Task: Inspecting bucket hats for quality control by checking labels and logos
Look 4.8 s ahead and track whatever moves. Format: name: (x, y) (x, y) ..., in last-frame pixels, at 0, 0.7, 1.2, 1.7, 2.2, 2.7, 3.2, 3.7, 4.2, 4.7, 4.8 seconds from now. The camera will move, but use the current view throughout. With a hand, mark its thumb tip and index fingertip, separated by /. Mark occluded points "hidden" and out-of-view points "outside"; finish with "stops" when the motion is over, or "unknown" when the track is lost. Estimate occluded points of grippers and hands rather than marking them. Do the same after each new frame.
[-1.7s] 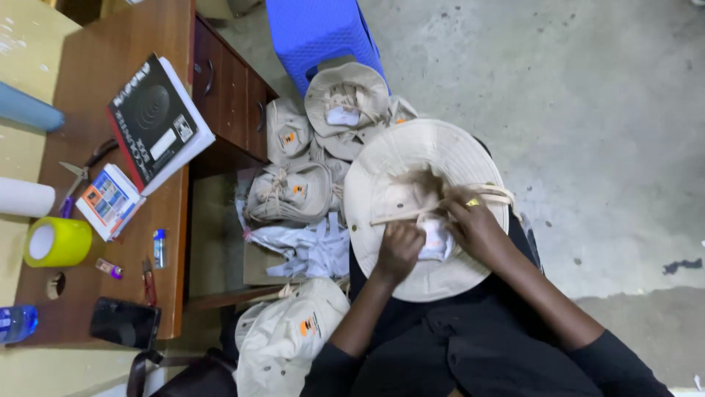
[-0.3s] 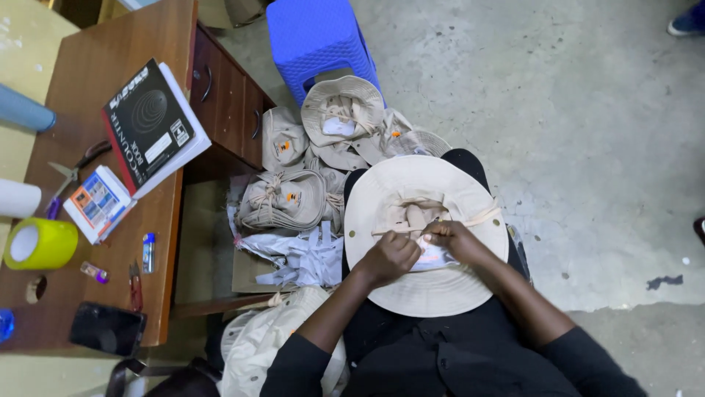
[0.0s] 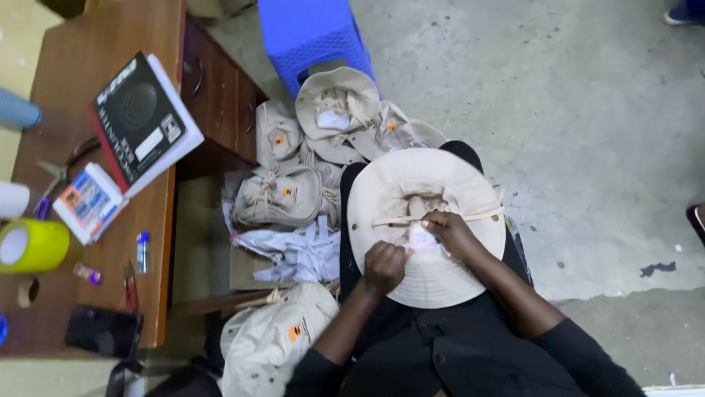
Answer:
beige bucket hat with chin cord: (425, 227) (425, 230) (421, 210) (443, 198) (442, 200) (443, 201) (449, 202) (432, 207) (432, 202) stops
left hand: (408, 247)/(401, 251) (400, 237)/(395, 248) (300, 231)/(307, 233) (399, 231)/(409, 211) (392, 214)/(389, 196) (392, 214)/(386, 196) (390, 215)/(385, 215) (379, 218)/(376, 221) (384, 212)/(384, 205) stops
right hand: (422, 223)/(420, 229) (411, 255)/(408, 253) (408, 220)/(404, 212) (408, 195)/(406, 198) (402, 204)/(397, 207) (401, 202)/(397, 205) (397, 209)/(397, 206) (386, 217)/(383, 211) (386, 205)/(387, 207) stops

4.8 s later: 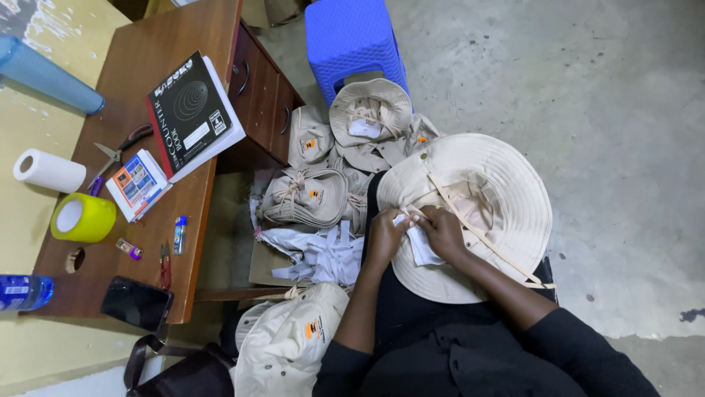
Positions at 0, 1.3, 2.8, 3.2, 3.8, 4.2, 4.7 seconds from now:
beige bucket hat with chin cord: (464, 217) (464, 221) (462, 221) (456, 217) (449, 229) (459, 234) (441, 233)
torn white backing scrap: hidden (437, 252) (411, 231) (401, 218) (396, 239) (283, 248) (393, 258)
left hand: (411, 222)/(407, 218) (424, 227)/(421, 232) (433, 254)/(432, 234) (417, 239)/(425, 231) (386, 228)/(392, 229) (287, 237)/(284, 231) (401, 258)/(408, 252)
right hand: (413, 216)/(415, 219) (418, 218)/(419, 227) (414, 204)/(425, 214) (431, 239)/(415, 224) (433, 244)/(424, 236) (454, 251)/(442, 241) (430, 257)/(423, 249)

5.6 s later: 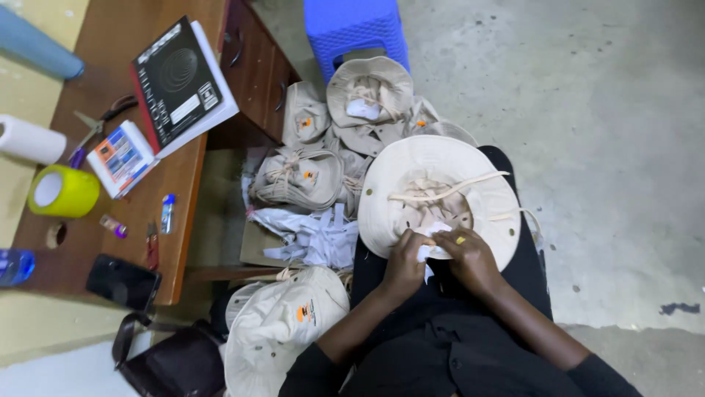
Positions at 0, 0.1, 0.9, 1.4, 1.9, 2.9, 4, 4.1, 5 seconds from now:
red thread snips: (152, 246) (152, 246) (152, 246) (152, 246) (146, 241) (415, 232) stops
torn white backing scrap: (425, 259) (429, 254) (240, 209) (249, 220) hidden hidden hidden hidden hidden
left hand: (424, 251)/(431, 244) (423, 252)/(436, 246) (240, 210)/(252, 213) (272, 223)/(275, 225) (151, 244)/(155, 246) (416, 245)/(419, 227) (412, 250)/(415, 239) stops
right hand: (440, 251)/(427, 239) (439, 259)/(430, 241) (441, 246)/(441, 233) (443, 247)/(438, 235) (438, 238)/(438, 231) (436, 245)/(433, 241) stops

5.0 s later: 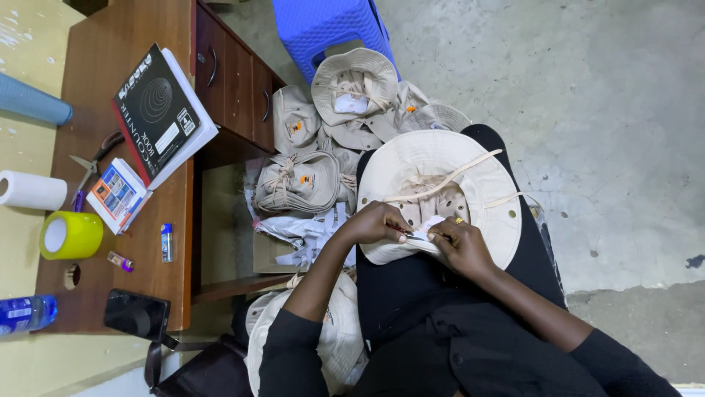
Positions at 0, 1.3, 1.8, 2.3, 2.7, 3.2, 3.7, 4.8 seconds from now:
red thread snips: (405, 233) (407, 234) (407, 232) (410, 230) (410, 229) (415, 229) (416, 229) (423, 227)
left hand: (406, 244)/(411, 231) (410, 246)/(412, 234) (410, 241)/(411, 231) (415, 236)/(416, 231) (415, 236)/(417, 230) (420, 237)/(424, 227) (419, 235)/(421, 229) (429, 235)/(431, 231)
right hand: (431, 236)/(428, 233) (435, 226)/(432, 232) (433, 234)/(432, 232) (434, 232)/(434, 229) (435, 232)/(433, 230) (437, 229)/(435, 225) stops

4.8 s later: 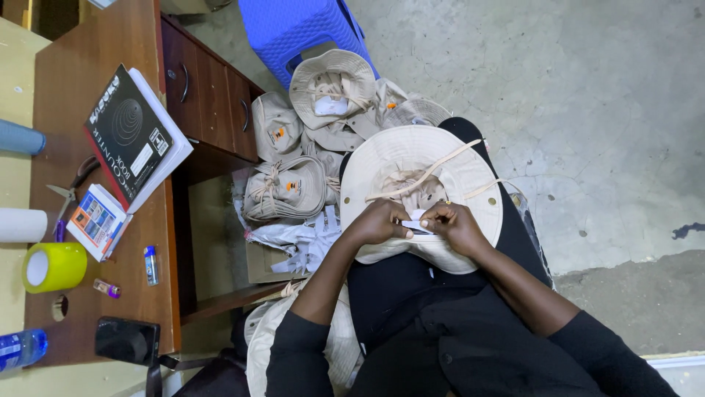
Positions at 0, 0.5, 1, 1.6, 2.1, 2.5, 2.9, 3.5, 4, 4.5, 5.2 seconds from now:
beige bucket hat with chin cord: (421, 195) (420, 196) (420, 196) (419, 197) (412, 195) (345, 310) (311, 361) (308, 345) (308, 345) hidden hidden
red thread snips: (407, 226) (406, 227) (407, 227) (411, 228) hidden hidden hidden (338, 238) hidden hidden (313, 140)
small white backing strip: (415, 224) (417, 222) (416, 220) (427, 209) (465, 188) (455, 190) (427, 207) (351, 237) hidden hidden hidden
beige bucket hat with white label: (419, 114) (419, 114) (419, 114) (419, 114) (419, 114) (419, 114) (419, 114) (419, 114) (419, 114) (412, 146) (456, 63)
left hand: (411, 235)/(412, 230) (412, 240)/(409, 234) (409, 240)/(409, 232) (413, 235)/(415, 226) (398, 235)/(396, 237) (314, 368)/(317, 357) (305, 373)/(308, 349) (357, 245)/(352, 241) (298, 270)/(296, 265) (316, 194)/(317, 198) (324, 133)/(322, 141)
right hand: (421, 225)/(419, 222) (421, 225)/(420, 223) (422, 225)/(420, 222) (432, 211)/(430, 208) (471, 189)/(470, 187) (462, 194)/(463, 191) (434, 211)/(433, 210) (360, 235)/(356, 231) (414, 123)/(410, 124) (435, 141)/(453, 131) (452, 73)/(448, 64)

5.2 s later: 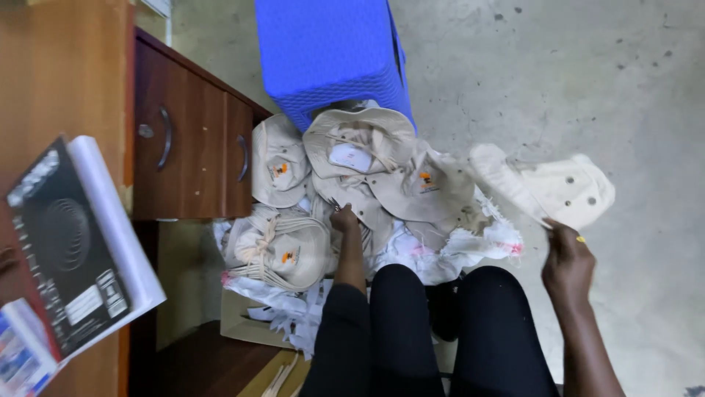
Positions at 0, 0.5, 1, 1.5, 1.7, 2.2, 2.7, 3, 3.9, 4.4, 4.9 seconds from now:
red thread snips: (335, 205) hidden hidden hidden hidden hidden outside outside hidden hidden hidden
beige bucket hat with white label: (545, 190) (476, 211) (554, 356) (526, 265) stops
beige bucket hat with brim snaps: (358, 204) (292, 244) (490, 391) (471, 372) (472, 349) (469, 345) (397, 366) hidden hidden hidden hidden
beige bucket hat with white label: (358, 141) (358, 141) (358, 141) (358, 141) (377, 172) (418, 176) outside (496, 365) (514, 279) (503, 271) (502, 273)
beige bucket hat with orange logo: (425, 183) (425, 183) (425, 183) (425, 183) (425, 183) (425, 183) (425, 183) (425, 183) (425, 183) (429, 176) (451, 174)
left hand: (350, 200)/(345, 207) (308, 260)/(310, 250) outside outside (389, 232)/(386, 218) (386, 202)/(387, 210) outside outside (465, 201)/(490, 186) (461, 188)/(468, 181) (454, 182)/(468, 174)
right hand: (553, 235)/(549, 220) (524, 286)/(511, 264) outside (476, 361)/(466, 310) (472, 350)/(470, 302) (533, 334)/(502, 298) (695, 375)/(691, 335) (466, 341)/(464, 293) (461, 317)/(475, 262) (476, 291)/(471, 262) (498, 268)/(492, 252)

